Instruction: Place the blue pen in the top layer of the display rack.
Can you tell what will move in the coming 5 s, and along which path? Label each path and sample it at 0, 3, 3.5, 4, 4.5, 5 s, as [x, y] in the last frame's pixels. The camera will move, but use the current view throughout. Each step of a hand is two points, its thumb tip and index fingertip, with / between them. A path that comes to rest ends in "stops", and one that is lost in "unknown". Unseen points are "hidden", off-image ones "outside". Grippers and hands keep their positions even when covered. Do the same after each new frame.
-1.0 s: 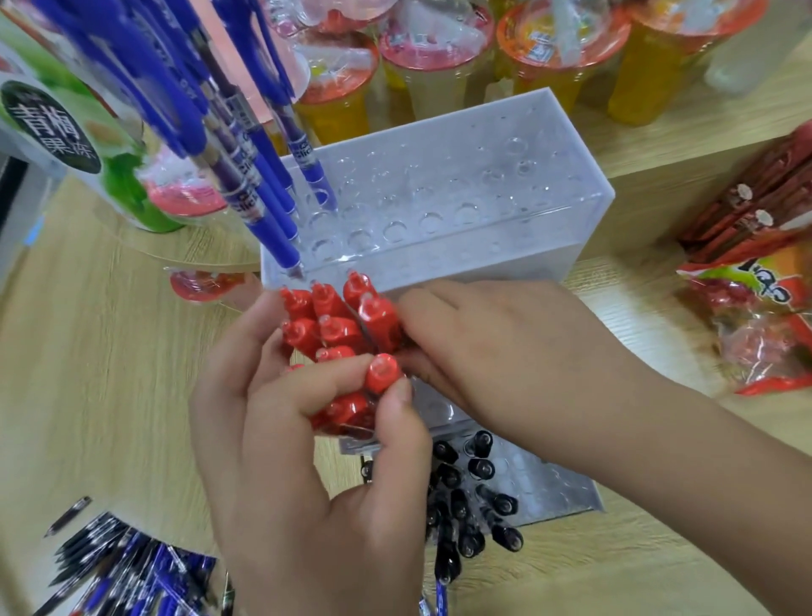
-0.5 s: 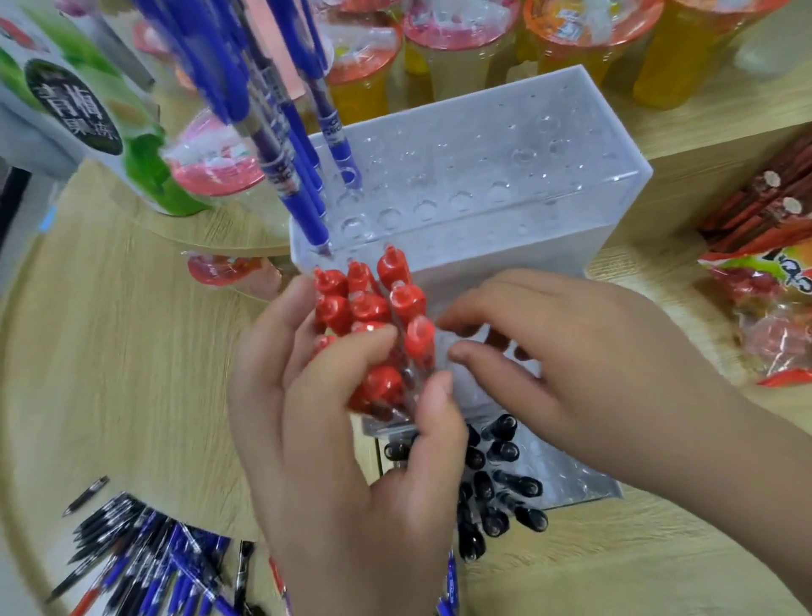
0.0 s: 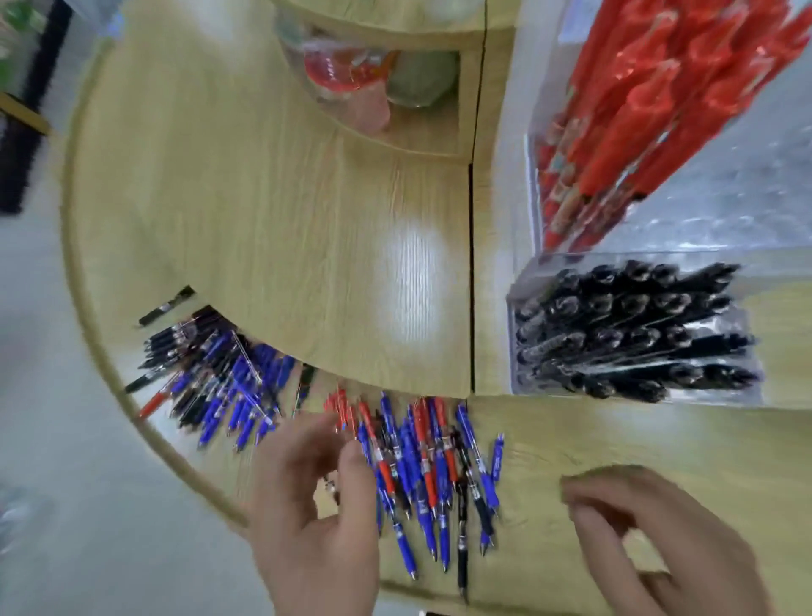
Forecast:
red pen: hidden hidden hidden [742, 159] [758, 160] [750, 176]

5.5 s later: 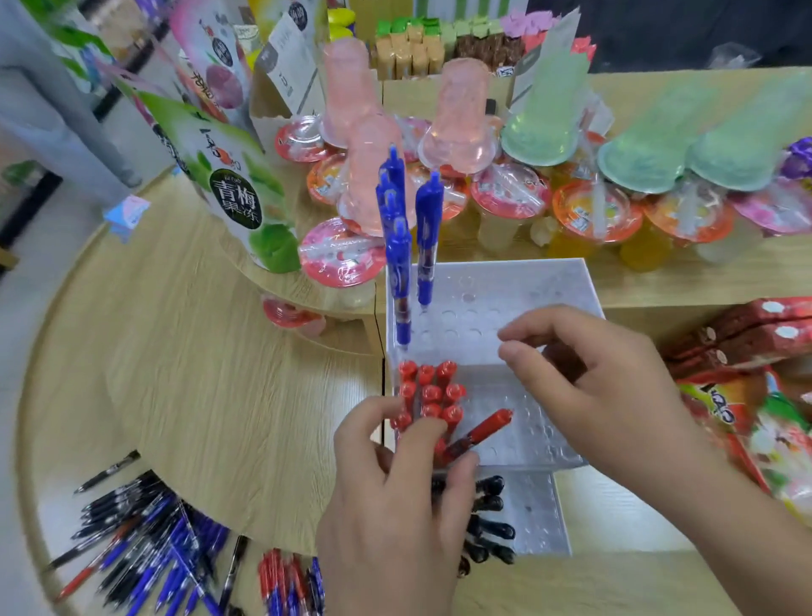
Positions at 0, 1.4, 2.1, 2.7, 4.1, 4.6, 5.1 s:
blue pen: hidden outside outside outside [424, 243] stops
blue pen: hidden hidden outside [325, 580] [427, 294] [431, 296] [430, 307]
left hand: [489, 467]/[464, 437] [286, 583]/[284, 571] outside [347, 607]/[341, 570] [454, 303]/[452, 309] [450, 318]/[458, 318] [311, 440]/[311, 436]
right hand: [501, 348]/[501, 345] outside [392, 615]/outside outside [440, 239]/[439, 260] [438, 251]/[436, 257] [492, 478]/[490, 516]

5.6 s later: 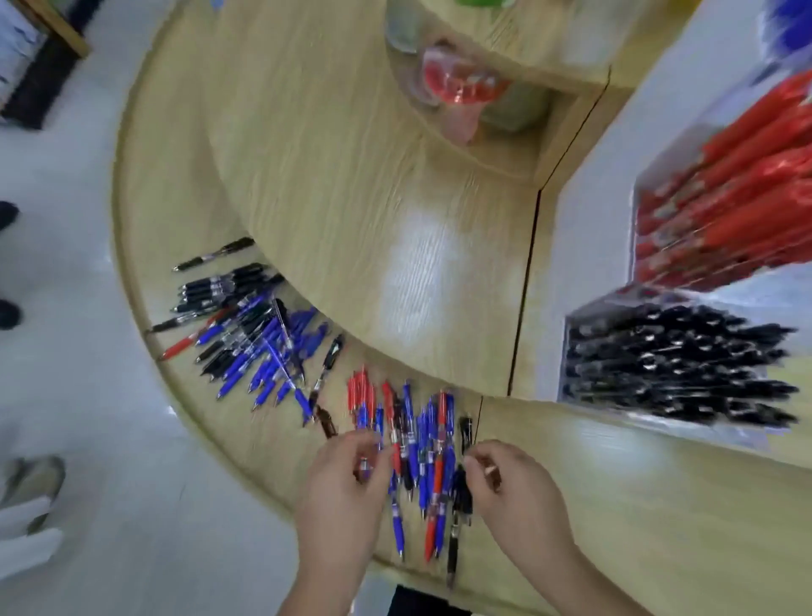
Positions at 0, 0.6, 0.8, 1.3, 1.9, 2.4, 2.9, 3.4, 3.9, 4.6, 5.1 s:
blue pen: hidden [445, 492] [464, 492] outside outside outside outside stops
red pen: [433, 514] [433, 514] [435, 511] outside hidden outside hidden hidden outside outside outside
left hand: [390, 446]/[387, 435] [437, 478]/[429, 494] [441, 477]/[438, 489] [669, 380]/[745, 356] outside outside outside outside outside outside [449, 318]/[438, 280]
right hand: [462, 460]/[458, 460] [449, 465]/[456, 477] [477, 470]/[482, 483] outside unknown

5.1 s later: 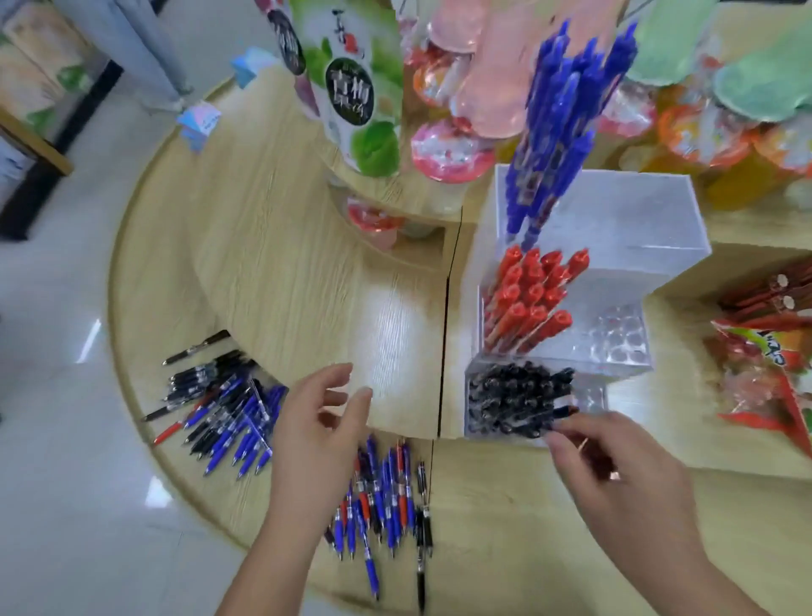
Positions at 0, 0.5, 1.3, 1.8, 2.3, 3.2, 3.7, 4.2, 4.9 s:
blue pen: hidden [368, 462] [369, 467] [341, 457] [528, 270] [715, 63] [627, 130] [683, 99] [612, 135]
blue pen: hidden [404, 484] [408, 482] [387, 479] [729, 327] [682, 44] [649, 88] [700, 23] hidden
left hand: [366, 389]/[357, 365] [373, 473]/[362, 462] [369, 452]/[370, 458] [349, 456]/[345, 442] [507, 275]/[544, 239] [679, 106]/[762, 35] [628, 137]/[617, 128] [659, 121]/[753, 63] [571, 159]/[561, 85]
right hand: [542, 438]/[549, 436] [396, 466]/[406, 458] [406, 452]/[414, 463] [389, 477]/[389, 475] [705, 284]/[750, 270] [653, 75]/[648, 77] [619, 102]/[614, 110] [655, 137]/[641, 122] [602, 155]/[599, 153]

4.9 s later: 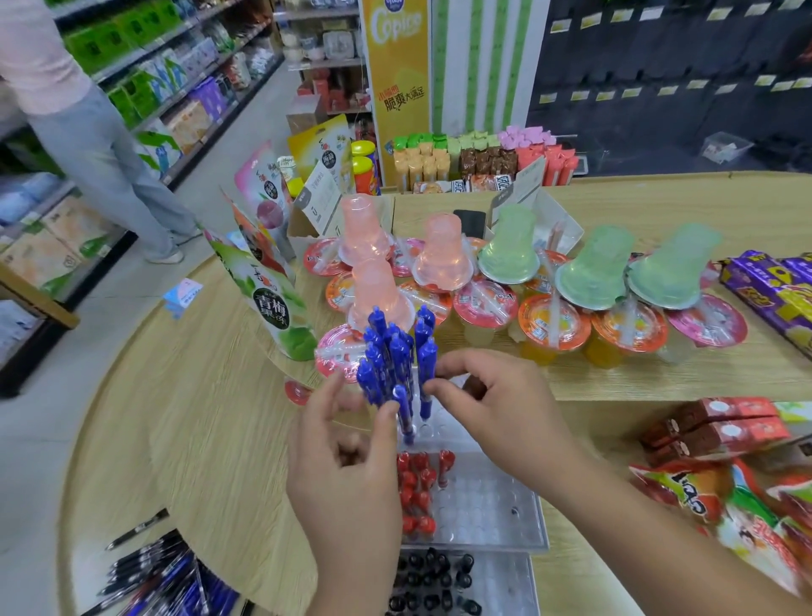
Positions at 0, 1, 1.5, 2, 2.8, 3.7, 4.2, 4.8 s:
blue pen: [426, 377] hidden hidden hidden [409, 405] hidden hidden hidden
blue pen: hidden outside outside outside [318, 575] [417, 406] [425, 397] [421, 393]
blue pen: hidden outside outside outside outside [457, 341] [446, 345] [443, 348]
left hand: [392, 403]/[358, 370] outside outside outside outside/[329, 600] [427, 416]/[424, 415] [433, 409]/[421, 421] [424, 422]/[410, 438]
right hand: [428, 386]/[427, 383] outside outside outside outside [461, 346]/[457, 347] [447, 348]/[444, 346] [482, 384]/[484, 357]

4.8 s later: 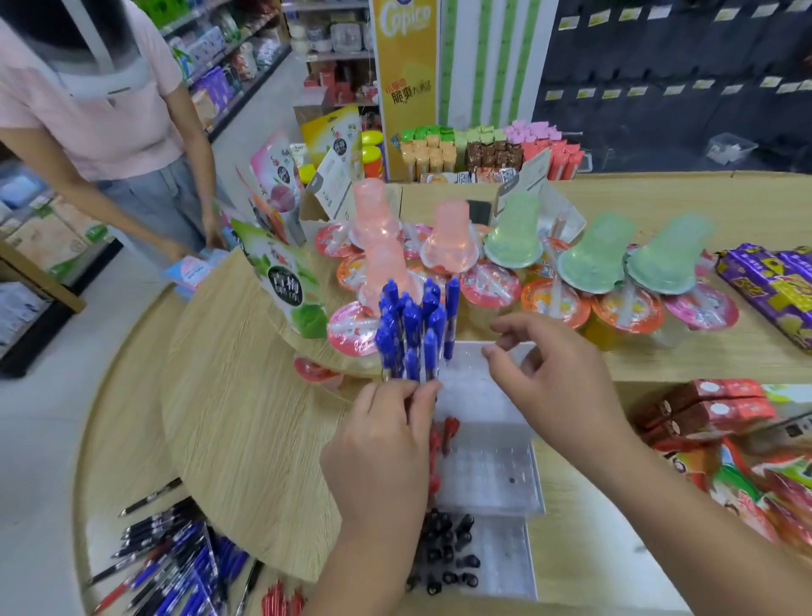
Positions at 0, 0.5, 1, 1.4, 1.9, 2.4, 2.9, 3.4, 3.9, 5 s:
red pen: outside outside outside outside outside outside outside outside [478, 437] [449, 448]
red pen: outside outside outside outside outside outside outside [306, 565] [401, 466] [402, 451]
left hand: [433, 381]/[420, 399] [262, 609]/[260, 607] outside outside [292, 604]/outside outside outside [314, 551]/[316, 552] [378, 467]/[385, 460] [378, 454]/[380, 442]
right hand: [488, 350]/[490, 326] outside outside [351, 615]/[368, 613] outside outside outside outside [482, 439]/[471, 429] [461, 461]/[468, 475]

